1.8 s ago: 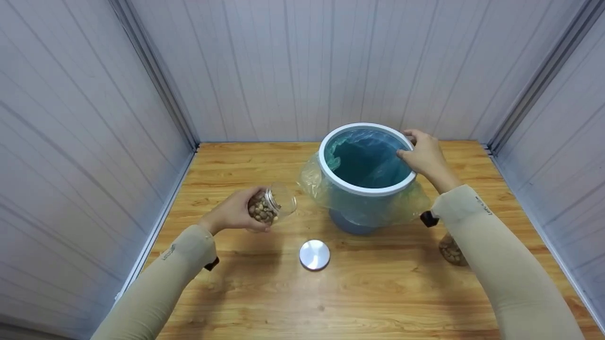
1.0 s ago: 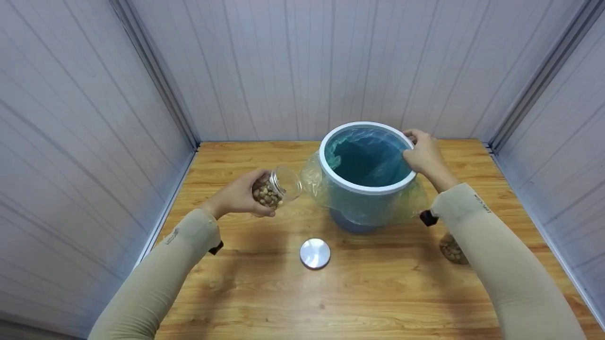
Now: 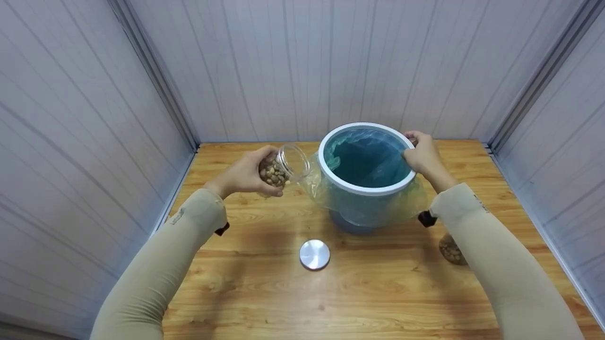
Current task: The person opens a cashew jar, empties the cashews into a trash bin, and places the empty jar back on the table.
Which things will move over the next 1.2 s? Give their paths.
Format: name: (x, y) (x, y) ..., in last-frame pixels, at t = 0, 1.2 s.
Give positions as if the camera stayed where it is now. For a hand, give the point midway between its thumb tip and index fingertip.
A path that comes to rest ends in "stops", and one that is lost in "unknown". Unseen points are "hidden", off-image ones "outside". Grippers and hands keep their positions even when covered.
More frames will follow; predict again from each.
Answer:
clear plastic cashew jar: (283, 167) (292, 145)
left hand: (281, 174) (287, 151)

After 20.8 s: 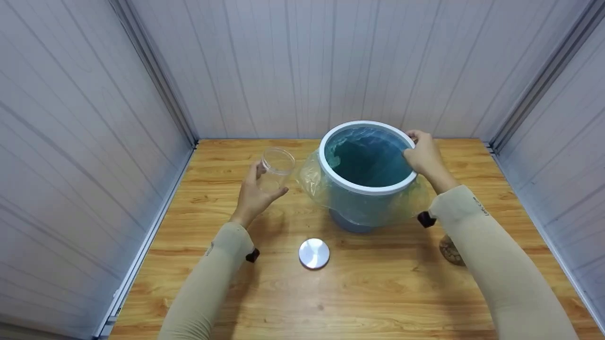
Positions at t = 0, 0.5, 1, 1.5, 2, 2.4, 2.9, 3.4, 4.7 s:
clear plastic cashew jar: (274, 170) (274, 174) (276, 183) (276, 186) (276, 189) (274, 190) (274, 193) (274, 196) (269, 204)
left hand: (276, 172) (277, 177) (277, 185) (277, 189) (276, 191) (273, 192) (272, 195) (270, 197) (267, 205)

